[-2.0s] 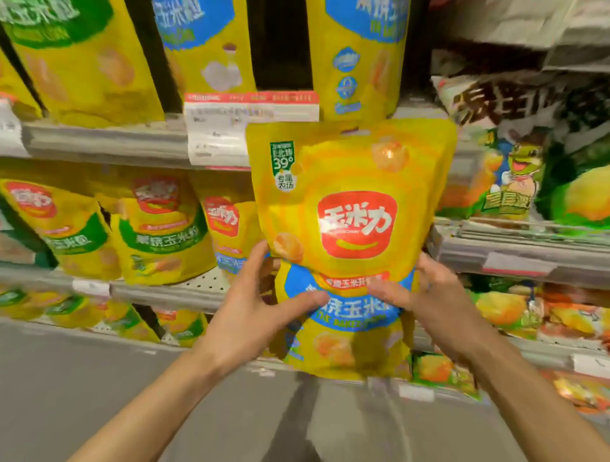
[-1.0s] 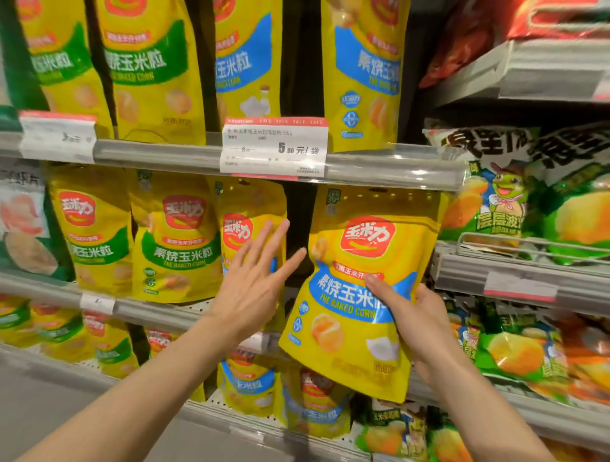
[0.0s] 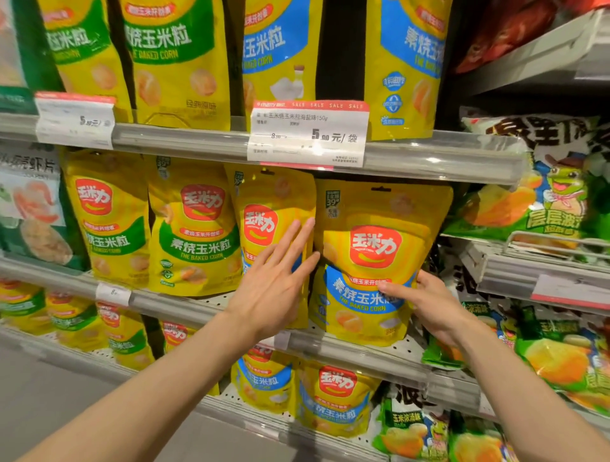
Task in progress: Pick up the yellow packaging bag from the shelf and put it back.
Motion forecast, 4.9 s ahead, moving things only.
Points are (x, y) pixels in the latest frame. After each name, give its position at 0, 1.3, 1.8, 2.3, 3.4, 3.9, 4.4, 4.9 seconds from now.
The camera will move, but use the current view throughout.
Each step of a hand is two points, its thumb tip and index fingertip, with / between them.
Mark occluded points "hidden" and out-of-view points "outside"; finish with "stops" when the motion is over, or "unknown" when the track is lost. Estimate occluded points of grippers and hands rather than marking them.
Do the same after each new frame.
yellow baked corn pouch with blue label: (372, 262) (385, 268) (389, 268) (397, 275) (243, 251) stops
left hand: (297, 293)/(313, 249) (355, 288)/(333, 255) (362, 285)/(327, 253) (288, 311)/(284, 300) (251, 260)/(233, 236) (243, 270)/(235, 240) (167, 266)/(159, 249) (151, 249)/(151, 226)
right hand: (380, 290)/(380, 272) (413, 282)/(418, 276) (409, 286)/(423, 273) (402, 308)/(432, 291) (281, 272)/(325, 247) (281, 286)/(323, 251) (236, 302)/(256, 280) (181, 267)/(220, 253)

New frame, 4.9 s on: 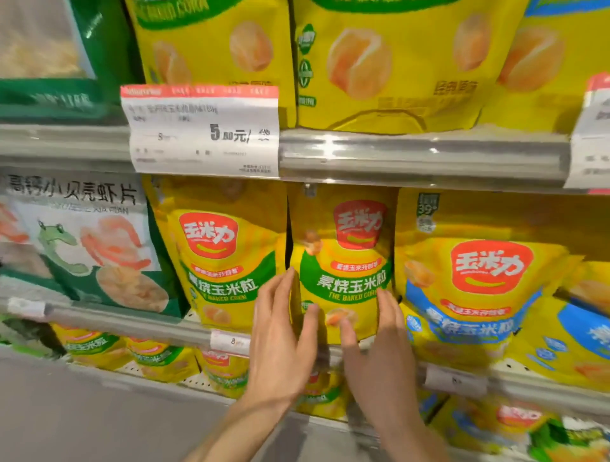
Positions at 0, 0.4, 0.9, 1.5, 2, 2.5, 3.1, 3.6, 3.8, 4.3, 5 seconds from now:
yellow baked corn pouch with blue label: (477, 276) (477, 276) (477, 276) (477, 276) (477, 276) (477, 276) (477, 276) (484, 277) (481, 275) (484, 286) (475, 290)
yellow baked corn pouch with green label: (345, 259) (345, 255) (343, 251) (344, 246) (339, 253) (337, 251) (345, 252) (343, 259) (342, 257) (342, 263) (345, 279)
left hand: (313, 303)/(291, 265) (305, 307)/(298, 275) (273, 312)/(288, 271) (280, 306)/(289, 275) (285, 302)/(284, 264) (292, 319)/(299, 264) (303, 320)/(316, 267) (351, 300)/(352, 243) (353, 297)/(353, 240) (359, 303)/(354, 244) (369, 335)/(328, 277)
right hand: (343, 316)/(380, 287) (328, 304)/(395, 268) (306, 299)/(393, 263) (307, 294)/(384, 270) (321, 286)/(390, 266) (374, 291)/(394, 275) (397, 293)/(399, 278) (444, 312)/(546, 296) (427, 309)/(545, 284) (446, 321)/(556, 285) (499, 370)/(538, 336)

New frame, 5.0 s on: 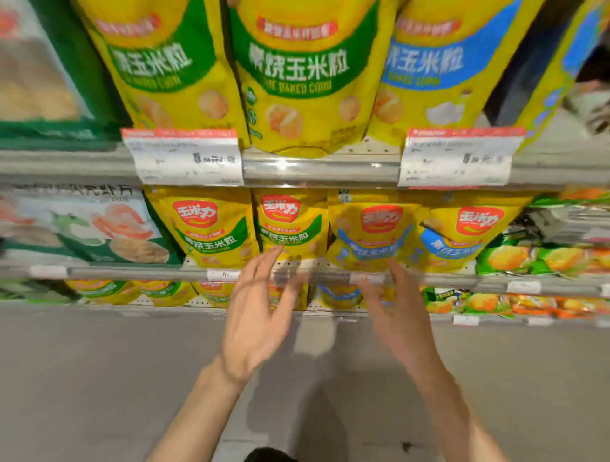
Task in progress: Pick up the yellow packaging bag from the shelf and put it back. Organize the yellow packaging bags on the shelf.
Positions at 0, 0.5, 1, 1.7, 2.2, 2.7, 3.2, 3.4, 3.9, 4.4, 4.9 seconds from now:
yellow baked corn pouch with green label: (162, 62) (162, 62) (162, 62) (172, 59) (153, 42) stops
yellow baked corn pouch with green label: (303, 67) (303, 67) (303, 67) (303, 67) (303, 67) (310, 66) (307, 57) (297, 56) stops
yellow baked corn pouch with blue label: (558, 71) (558, 71) (558, 71) (558, 71) (558, 71) (558, 71) (558, 71) (558, 71) (575, 64) (551, 83) (558, 75)
left hand: (297, 274)/(280, 245) (225, 49)/(166, 54) outside outside (135, 44)/outside (277, 37)/outside (289, 50)/(279, 16) (375, 55)/(381, 42) outside/(540, 30) (570, 43)/(527, 40) (583, 40)/(551, 28)
right hand: (359, 277)/(387, 258) (460, 133)/(479, 143) outside (226, 31)/(211, 30) (287, 51)/(281, 52) (381, 18)/(367, 21) (395, 17)/(385, 21) (497, 49)/(480, 61) outside outside outside/(594, 41)

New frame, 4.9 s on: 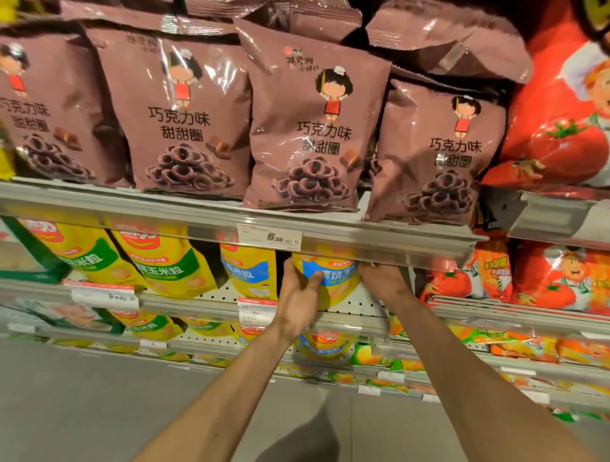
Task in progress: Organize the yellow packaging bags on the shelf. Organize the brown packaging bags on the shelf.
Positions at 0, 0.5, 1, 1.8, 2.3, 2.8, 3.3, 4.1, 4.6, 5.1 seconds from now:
yellow baked corn pouch with green label: (162, 259) (162, 259) (162, 259) (162, 259) (162, 259) (153, 250) (144, 250) (131, 261) stops
yellow baked corn pouch with blue label: (250, 270) (250, 270) (250, 270) (250, 270) (251, 266) (253, 265) (258, 266) (264, 273) stops
yellow baked corn pouch with blue label: (327, 276) (333, 279) (349, 278) (347, 281) (341, 285) stops
left hand: (317, 274)/(309, 258) (315, 288)/(294, 258) (314, 294)/(309, 257) (258, 327)/(268, 294) (163, 313)/(188, 265) (145, 313)/(174, 264) (152, 302)/(174, 248) (174, 281)/(173, 235) (223, 187)/(228, 123) (304, 159)/(290, 60)
right hand: (362, 262)/(357, 253) (359, 281)/(374, 259) (366, 289)/(382, 272) (339, 311)/(345, 306) (253, 270)/(275, 250) (280, 245)/(291, 232) (278, 261)/(285, 251) (253, 291)/(252, 284) (411, 269)/(407, 257) (430, 172)/(437, 151)

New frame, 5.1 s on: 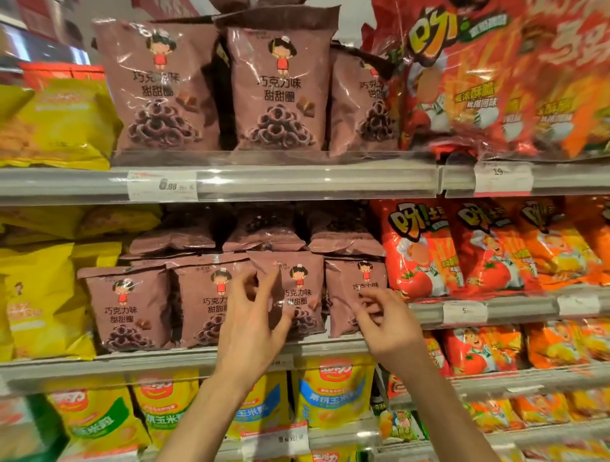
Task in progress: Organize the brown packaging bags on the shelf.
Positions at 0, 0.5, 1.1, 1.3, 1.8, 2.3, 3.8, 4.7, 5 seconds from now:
brown chocolate ring snack bag: (208, 300) (208, 300) (208, 300) (213, 300) (217, 299) (217, 301) (224, 298) stops
left hand: (291, 312)/(278, 269) (296, 325)/(280, 264) (286, 320)/(276, 258) (254, 314)/(254, 278) (238, 303)/(231, 262) (224, 303)/(217, 265) (104, 371)/(100, 326) outside outside
right hand: (356, 306)/(357, 293) (339, 305)/(346, 272) (303, 304)/(320, 255) (306, 302)/(323, 259) (267, 315)/(277, 264) (263, 309)/(280, 266) (175, 367)/(219, 335) outside/(25, 363) outside/(10, 287)

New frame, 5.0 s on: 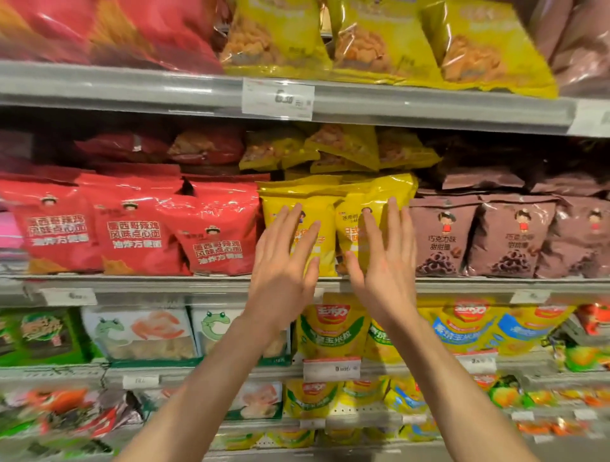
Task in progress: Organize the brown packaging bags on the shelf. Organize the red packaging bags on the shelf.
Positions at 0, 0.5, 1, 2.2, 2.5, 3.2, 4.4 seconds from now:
red noodle snack bag: (214, 231) (214, 231) (214, 231) (214, 231) (214, 231) (227, 233) (236, 228)
red noodle snack bag: (132, 226) (132, 226) (132, 226) (132, 226) (132, 226) (128, 225) (147, 225)
left hand: (314, 257)/(315, 224) (319, 235)/(316, 196) (321, 241)/(318, 200) (328, 341)/(310, 307) (241, 333)/(239, 300) (133, 258)/(135, 217) (158, 227)/(154, 190)
right hand: (351, 250)/(370, 211) (351, 243)/(374, 200) (350, 240)/(376, 203) (391, 355)/(385, 329) (325, 346)/(339, 323) (165, 255)/(194, 206) (184, 225)/(209, 185)

